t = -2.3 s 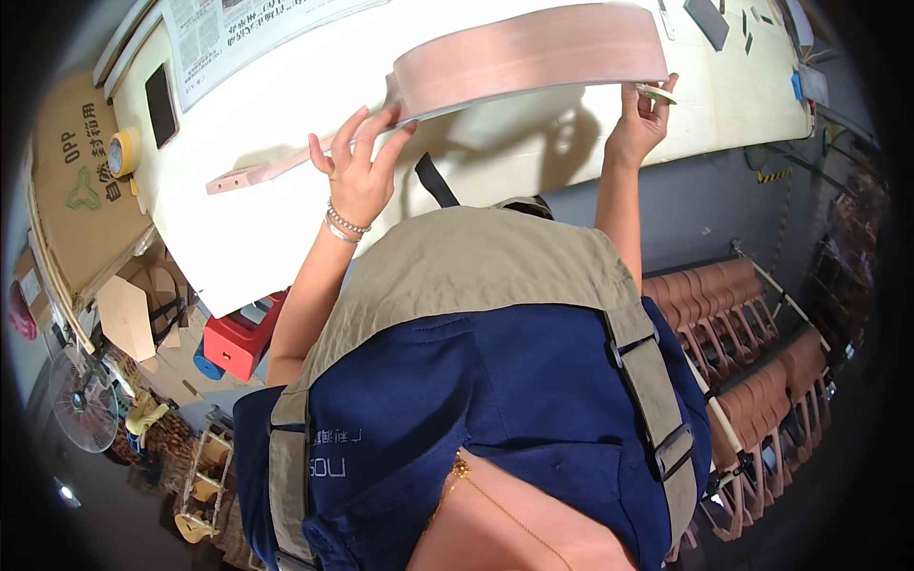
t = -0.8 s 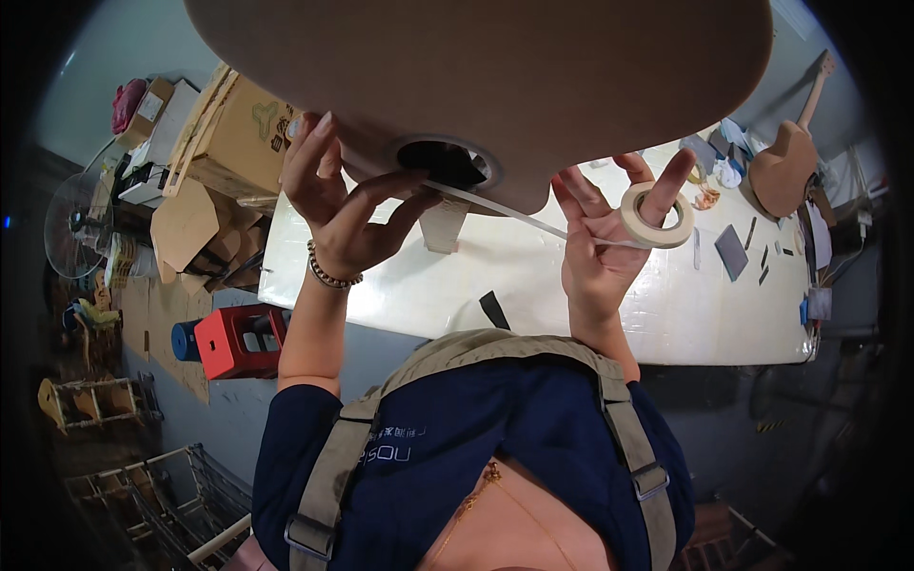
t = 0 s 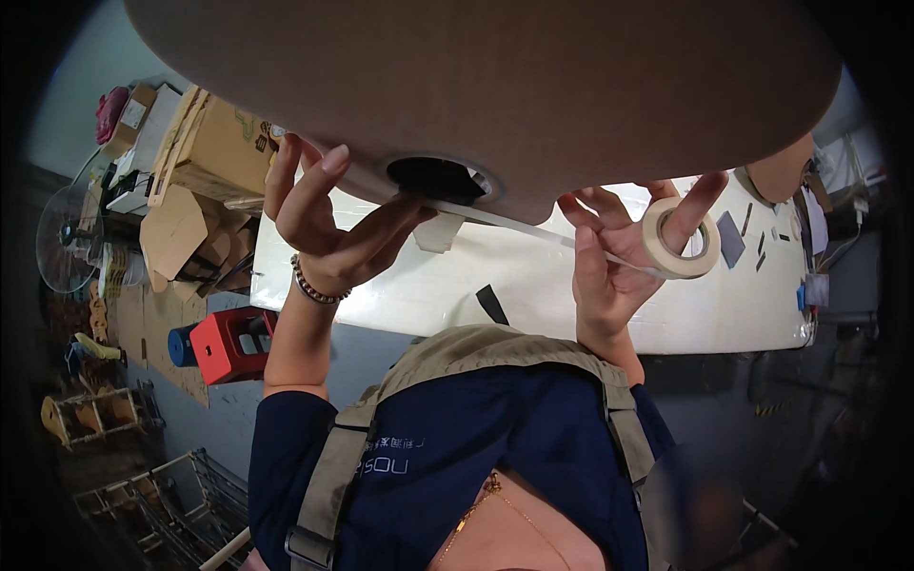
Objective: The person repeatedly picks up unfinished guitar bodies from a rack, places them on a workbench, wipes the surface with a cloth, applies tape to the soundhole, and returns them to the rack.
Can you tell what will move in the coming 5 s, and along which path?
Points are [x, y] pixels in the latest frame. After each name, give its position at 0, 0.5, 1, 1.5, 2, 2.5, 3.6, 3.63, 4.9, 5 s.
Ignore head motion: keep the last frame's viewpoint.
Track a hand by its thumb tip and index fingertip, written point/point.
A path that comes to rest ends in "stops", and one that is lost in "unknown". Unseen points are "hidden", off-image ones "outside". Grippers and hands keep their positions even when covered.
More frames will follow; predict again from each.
unfinished guitar with solid headstock: [464, 114] [479, 118] [476, 118] [477, 118] [478, 128] [415, 117] [442, 232] stops
thin white tape roll: [681, 237] [706, 240] [714, 253] [718, 253] [726, 256] [495, 222] [530, 264] [532, 265] [633, 311] [632, 312]
left hand: [426, 202]/[425, 202] [431, 217]/[446, 206] [437, 219]/[445, 210] [439, 217]/[442, 211] [446, 225]/[468, 215] [386, 209]/[411, 193] [432, 276]/[426, 256] [432, 277]/[426, 256] [412, 274]/[422, 259] [418, 278]/[428, 262]
right hand: [591, 223]/[720, 188] [610, 214]/[747, 188] [615, 219]/[749, 180] [616, 220]/[746, 176] [621, 214]/[751, 172] [435, 250]/[488, 181] [485, 262]/[530, 229] [491, 258]/[531, 230] [616, 298]/[640, 289] [614, 299]/[639, 288]

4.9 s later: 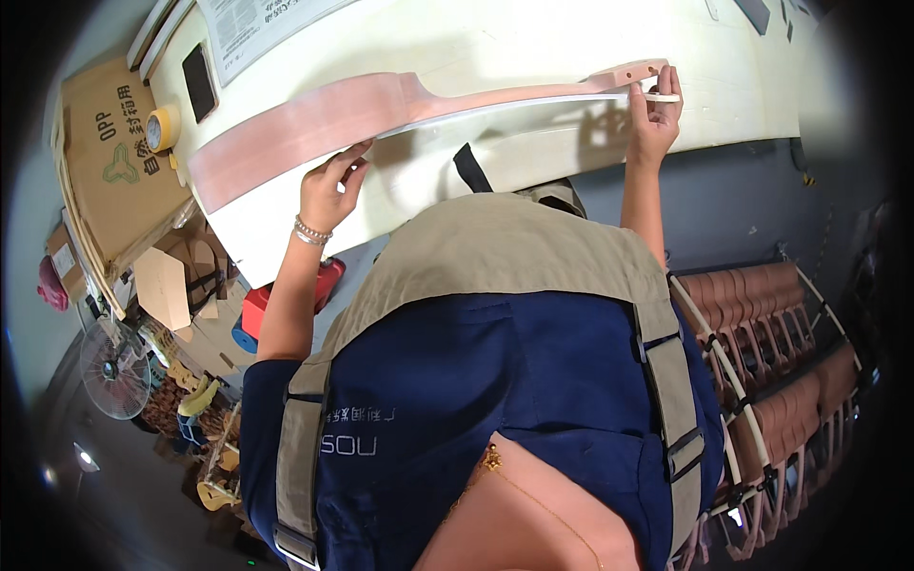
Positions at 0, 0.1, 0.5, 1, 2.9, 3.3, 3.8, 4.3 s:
unfinished guitar with solid headstock: [364, 108] [365, 108] [372, 108] [371, 109] [367, 126] [336, 147] stops
thin white tape roll: [661, 97] [660, 99] [657, 98] [654, 96] [693, 97] stops
left hand: [364, 166]/[363, 146] [373, 167]/[371, 144] [407, 165]/[411, 124] [464, 151]/[489, 102] [436, 104]/[429, 99] [328, 172]/[303, 123] [361, 161]/[355, 121] [325, 172]/[324, 143]
right hand: [634, 86]/[661, 67] [632, 86]/[660, 67] [630, 88]/[659, 67] [625, 89]/[654, 70] [529, 127]/[544, 53] [546, 110]/[534, 69] [555, 109]/[540, 70] [556, 109]/[540, 69]

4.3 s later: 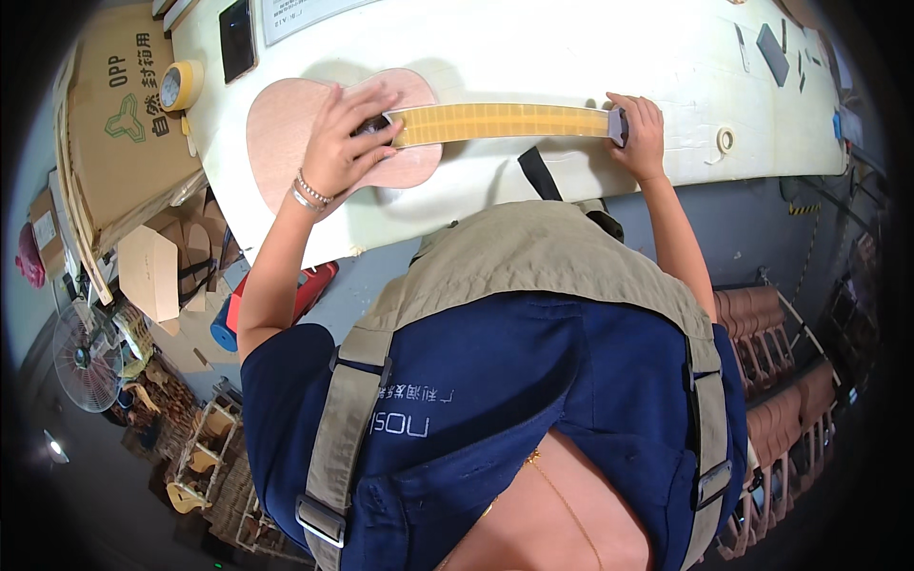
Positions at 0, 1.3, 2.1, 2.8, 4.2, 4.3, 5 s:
unfinished guitar with solid headstock: [410, 127] [406, 128] [395, 130] [511, 101] [610, 508] [610, 510] [620, 505]
left hand: [390, 154]/[398, 121] [474, 142]/[482, 107] [422, 98]/[418, 88] [339, 123]/[339, 87] [623, 258]/[608, 257] [625, 259]/[610, 259] [603, 258]/[592, 252]
right hand: [613, 133]/[611, 95] [612, 137]/[612, 100] [592, 145]/[610, 120] [694, 315]/[691, 261] [621, 534]/[600, 555] [620, 534]/[598, 557] [686, 506]/[686, 505]

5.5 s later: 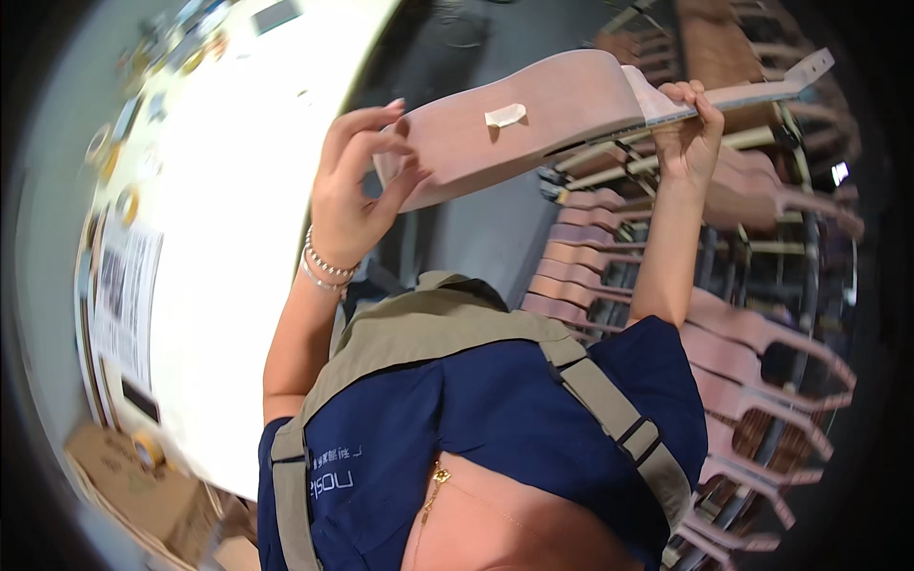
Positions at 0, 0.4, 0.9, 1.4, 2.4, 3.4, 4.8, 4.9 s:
unfinished guitar with slotted headstock: [571, 107] [285, 156] [198, 243] [214, 343] [218, 360] [181, 354] [224, 353] [221, 353]
newspaper sheet: [124, 297] [124, 297] [124, 297] [124, 297] [119, 313] [130, 308] [218, 370] [216, 370]
small scrap of masking tape: [504, 116] [227, 230] [276, 499] [302, 469] hidden hidden hidden hidden
left hand: [414, 165]/[404, 149] [221, 247]/[212, 239] [263, 494]/[266, 498] [308, 473]/[302, 475] [150, 269]/[143, 276] [150, 345]/[135, 335] [213, 375]/[191, 362] [216, 374]/[191, 363]
right hand: [700, 104]/[697, 92] [386, 38]/[386, 28] [192, 104]/[184, 134] [204, 251]/[213, 277] [231, 295]/[219, 278] [175, 274]/[143, 268] [208, 280]/[214, 275] [207, 281]/[213, 274]

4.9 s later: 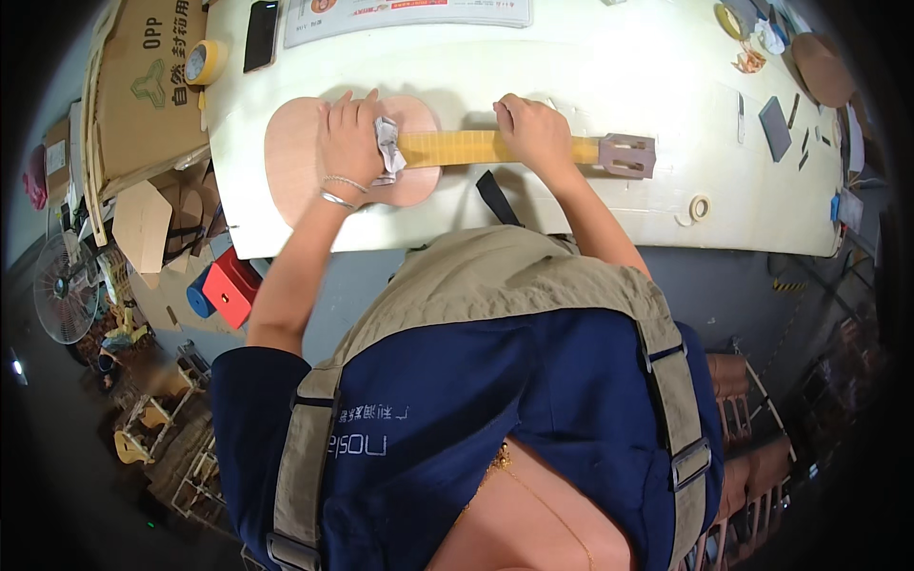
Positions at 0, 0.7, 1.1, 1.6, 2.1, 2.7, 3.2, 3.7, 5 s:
unfinished guitar with slotted headstock: [414, 150] [412, 151] [413, 149] [412, 148] [426, 151] [423, 94] [577, 90] [595, 120] [566, 109]
thin white tape roll: [700, 208] [700, 208] [700, 208] [700, 208] [700, 208] [700, 199] [683, 226] [656, 193] [754, 184]
newspaper sheet: [388, 147] [370, 149] [380, 154] [378, 157] [388, 152] hidden hidden hidden hidden
left hand: [377, 136]/[377, 97] [368, 150]/[374, 104] [390, 179]/[386, 160] [366, 154]/[369, 148] [400, 157]/[395, 132] [235, 45]/[217, 12] [467, 114]/[485, 125] [546, 173]/[552, 173] [375, 146]/[378, 148]
right hand: [499, 109]/[508, 114] [502, 111]/[511, 115] [500, 108]/[509, 112] [498, 105]/[507, 109] [537, 142]/[540, 144] [692, 194]/[698, 196] [660, 224]/[662, 204] [604, 186]/[628, 155] [734, 172]/[766, 171]

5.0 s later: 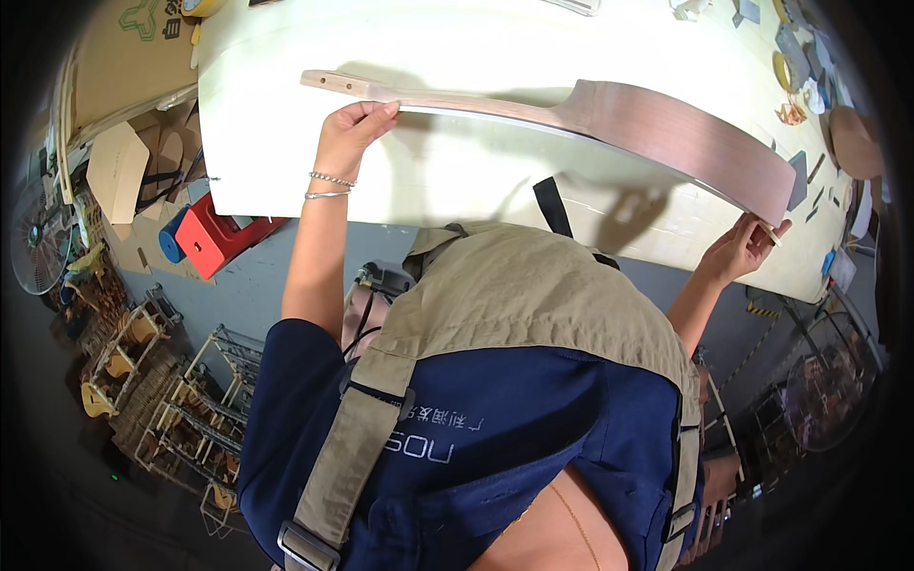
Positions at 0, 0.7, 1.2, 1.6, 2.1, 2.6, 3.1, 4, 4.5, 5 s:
unfinished guitar with slotted headstock: [614, 114] [626, 118] [619, 114] [626, 115] [627, 109] [769, 155] hidden [751, 260] [786, 242] [756, 225]
thin white tape roll: [768, 233] [759, 227] [756, 224] [756, 224] [728, 203] [767, 217] [846, 387] [829, 409] [833, 449] [829, 470]
newspaper sheet: hidden hidden hidden hidden hidden hidden outside [608, 337] [628, 322] [631, 305]
left hand: [389, 107]/[391, 109] [390, 130]/[401, 103] [464, 133]/[503, 116] [527, 138]/[562, 128] [577, 145]/[615, 153] [737, 172]/[789, 86] unknown
right hand: [753, 216]/[782, 223] [745, 209]/[762, 208] [739, 204]/[769, 212] [739, 202]/[768, 212] [710, 182]/[736, 189] [737, 174]/[775, 203] unknown

